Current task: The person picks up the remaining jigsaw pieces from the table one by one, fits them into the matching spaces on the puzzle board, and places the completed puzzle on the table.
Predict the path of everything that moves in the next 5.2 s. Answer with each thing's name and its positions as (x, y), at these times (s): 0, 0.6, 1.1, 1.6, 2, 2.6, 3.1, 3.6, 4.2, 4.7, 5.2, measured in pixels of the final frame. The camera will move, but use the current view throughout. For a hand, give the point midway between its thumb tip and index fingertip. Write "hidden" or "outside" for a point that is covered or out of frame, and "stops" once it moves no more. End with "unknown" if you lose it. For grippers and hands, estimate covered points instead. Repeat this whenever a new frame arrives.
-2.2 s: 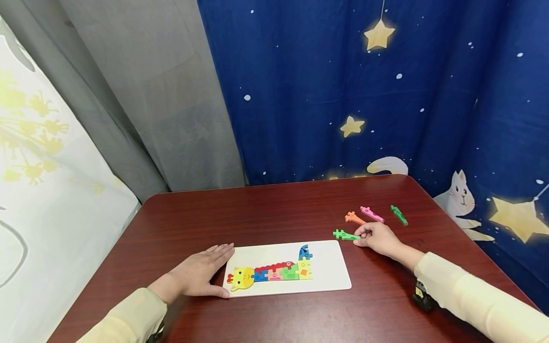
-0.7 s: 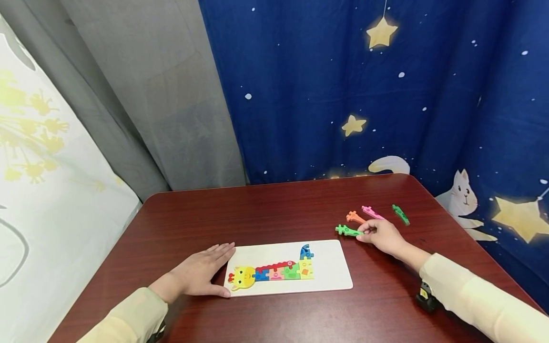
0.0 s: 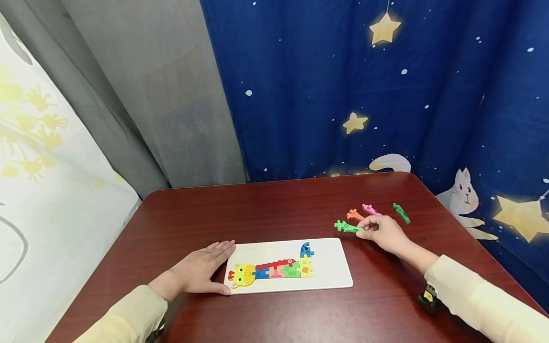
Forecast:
light green puzzle piece: (346, 227) (342, 229) (336, 235) (329, 243) (325, 251) (323, 258) (323, 260) stops
right hand: (354, 232) (350, 235) (343, 240) (336, 247) (333, 253) (330, 260) (329, 262) stops

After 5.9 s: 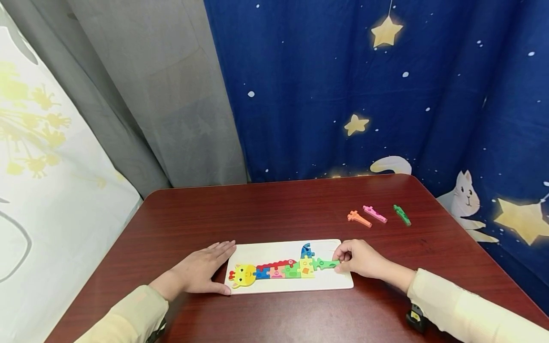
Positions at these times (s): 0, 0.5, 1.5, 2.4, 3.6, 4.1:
right hand: (332, 268) (332, 269) (331, 268) (339, 243) (377, 217) (378, 221)

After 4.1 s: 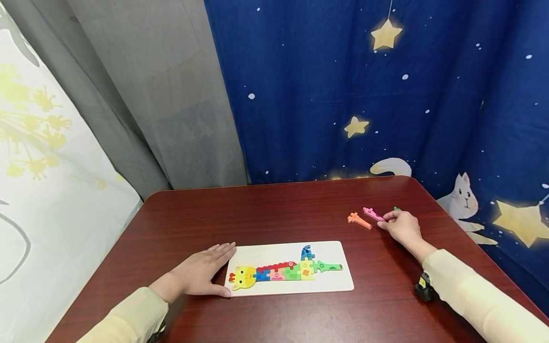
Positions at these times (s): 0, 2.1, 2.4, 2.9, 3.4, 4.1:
pink puzzle piece: (374, 215) (374, 216) (375, 214) (374, 210) (367, 208) (351, 215)
right hand: (377, 223) (380, 225) (380, 221) (379, 218) (374, 216) (358, 220)

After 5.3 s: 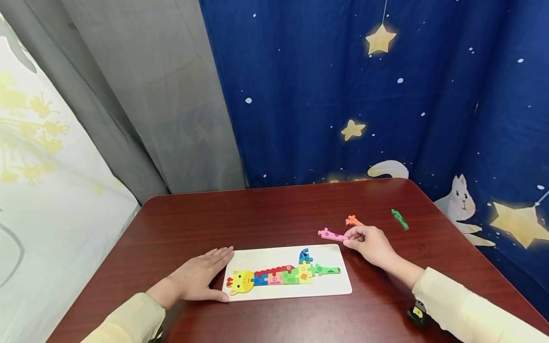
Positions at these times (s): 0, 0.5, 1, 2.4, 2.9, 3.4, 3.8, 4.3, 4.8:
pink puzzle piece: (332, 236) (327, 245) (324, 251) (324, 272) (324, 275) stops
right hand: (341, 242) (337, 250) (334, 256) (332, 275) (333, 278) stops

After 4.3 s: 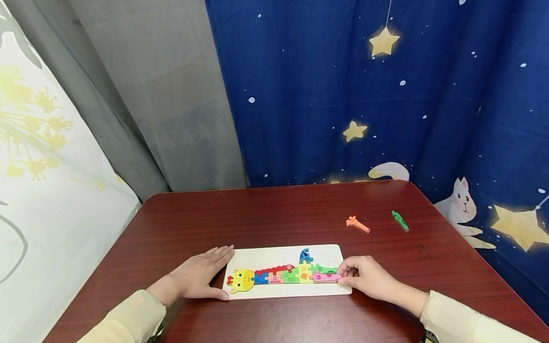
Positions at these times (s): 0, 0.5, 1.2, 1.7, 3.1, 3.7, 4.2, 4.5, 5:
right hand: (334, 282) (334, 282) (334, 283) (334, 283) (338, 266) (344, 245) (355, 228) (358, 225) (361, 225)

